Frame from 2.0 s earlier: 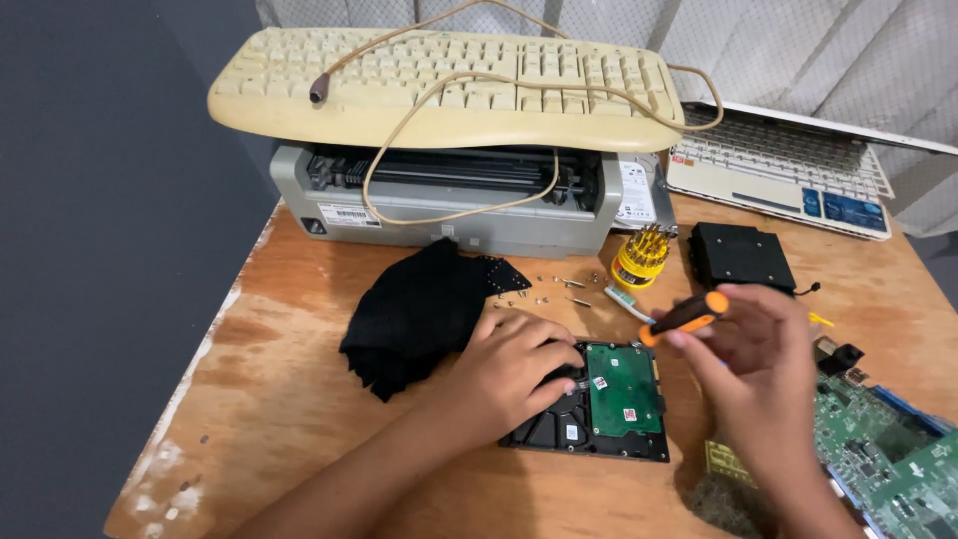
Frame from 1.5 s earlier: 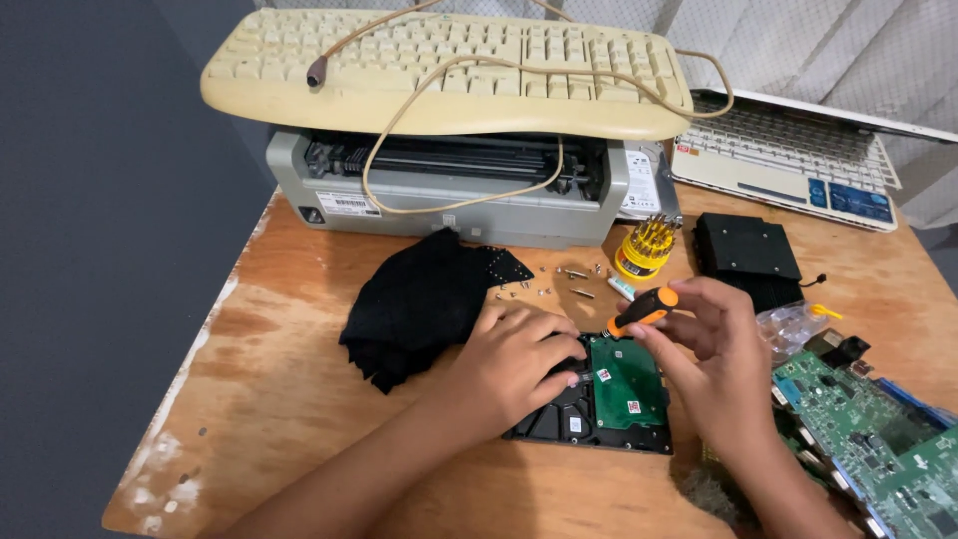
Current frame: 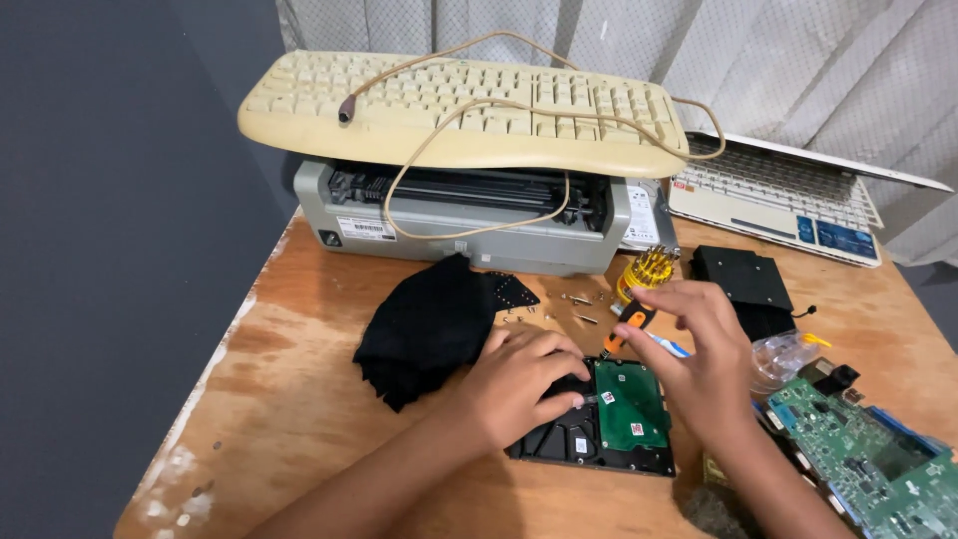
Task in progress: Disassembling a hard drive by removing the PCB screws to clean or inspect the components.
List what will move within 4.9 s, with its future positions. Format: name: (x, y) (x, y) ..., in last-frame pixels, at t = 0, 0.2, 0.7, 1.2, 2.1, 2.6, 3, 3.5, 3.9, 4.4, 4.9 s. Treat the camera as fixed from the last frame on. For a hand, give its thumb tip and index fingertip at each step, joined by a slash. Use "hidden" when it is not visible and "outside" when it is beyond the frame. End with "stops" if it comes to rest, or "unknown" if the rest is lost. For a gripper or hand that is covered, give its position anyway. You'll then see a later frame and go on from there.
orange and black screwdriver: (630, 322) (629, 318) (637, 316) (634, 326) (637, 321) (694, 297) (784, 277) (881, 277) (901, 276) (887, 275) (883, 275)
left hand: (580, 398)/(585, 380) (581, 399)/(586, 379) (622, 340)/(620, 309) (622, 355)/(619, 332) (604, 333)/(605, 312) (611, 338)/(616, 334) (598, 309)/(602, 309) (679, 256)/(674, 259) (662, 237)/(690, 261) (657, 230)/(683, 252) (641, 224)/(676, 244)
right hand: (620, 331)/(638, 294) (638, 330)/(629, 284) (623, 342)/(650, 295) (616, 343)/(632, 305) (633, 348)/(648, 289) (687, 322)/(725, 264) (768, 298)/(839, 253) (860, 284)/outside (882, 285)/outside (868, 284)/outside (864, 283)/outside

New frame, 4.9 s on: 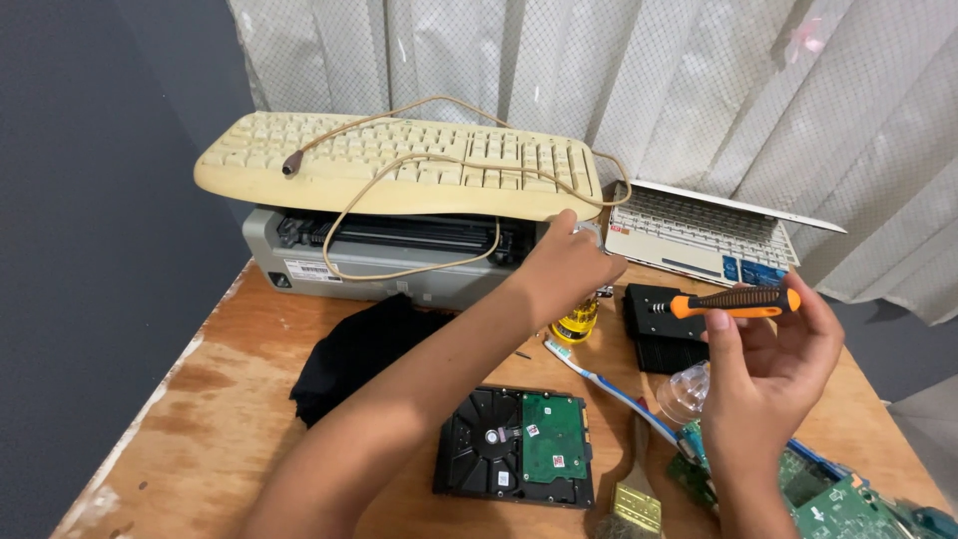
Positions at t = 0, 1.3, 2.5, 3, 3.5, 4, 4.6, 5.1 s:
left hand: (558, 263)/(590, 280) (588, 289)/(610, 286) (562, 273)/(583, 296) (585, 295)/(567, 294) (548, 304)/(592, 309) (568, 304)/(587, 316) (611, 304)/(609, 298) (579, 311)/(599, 301)

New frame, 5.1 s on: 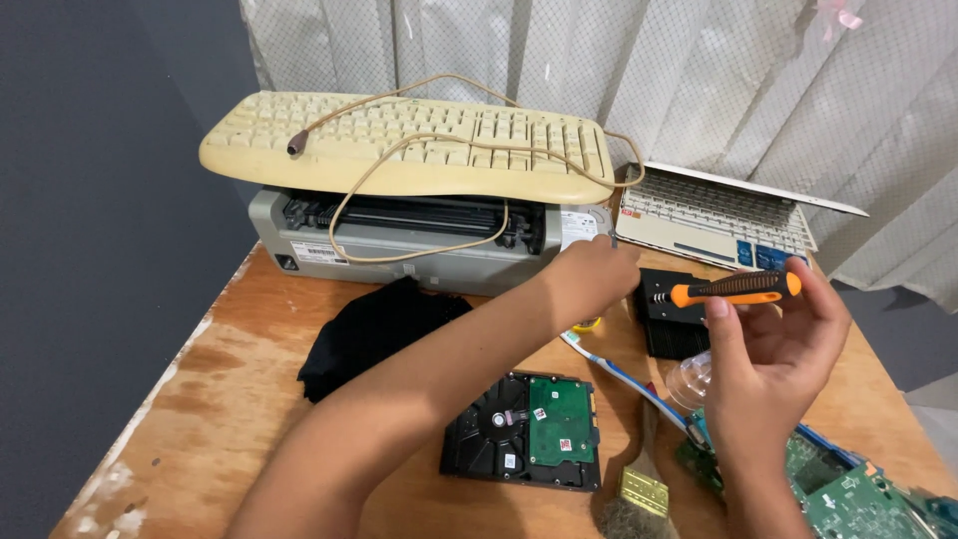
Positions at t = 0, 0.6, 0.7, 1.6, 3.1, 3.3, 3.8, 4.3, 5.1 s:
orange and black screwdriver: (735, 289) (745, 287) (725, 291) (683, 298) (667, 306) (669, 309) (673, 301) (592, 330) (558, 332)
small metal screwdriver bit: hidden (581, 257) (568, 256) (598, 271) (600, 276) (600, 278) (606, 299) (544, 369) hidden
left hand: (589, 294)/(609, 284) (594, 265)/(593, 271) (589, 266)/(583, 271) (575, 272)/(588, 262) (580, 289)/(600, 240) (576, 280)/(593, 259) (579, 311)/(585, 289) (554, 292)/(558, 273) (493, 407)/(516, 371)
right hand: (718, 301)/(795, 271) (730, 292)/(802, 265) (711, 301)/(776, 281) (686, 308)/(702, 285) (688, 308)/(664, 301) (689, 310)/(664, 303) (678, 311)/(679, 292) (583, 343)/(622, 304) (539, 361)/(568, 307)

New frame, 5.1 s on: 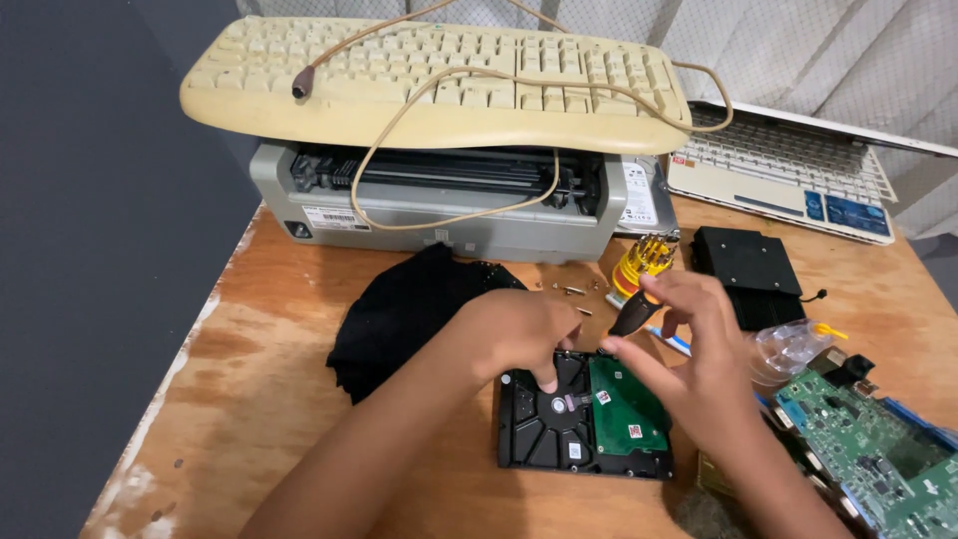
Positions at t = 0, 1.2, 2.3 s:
left hand: (546, 390)/(566, 347) (581, 353)/(592, 317) (632, 352)/(617, 316)
right hand: (611, 346)/(649, 285) (637, 334)/(639, 286) (613, 342)/(629, 294)

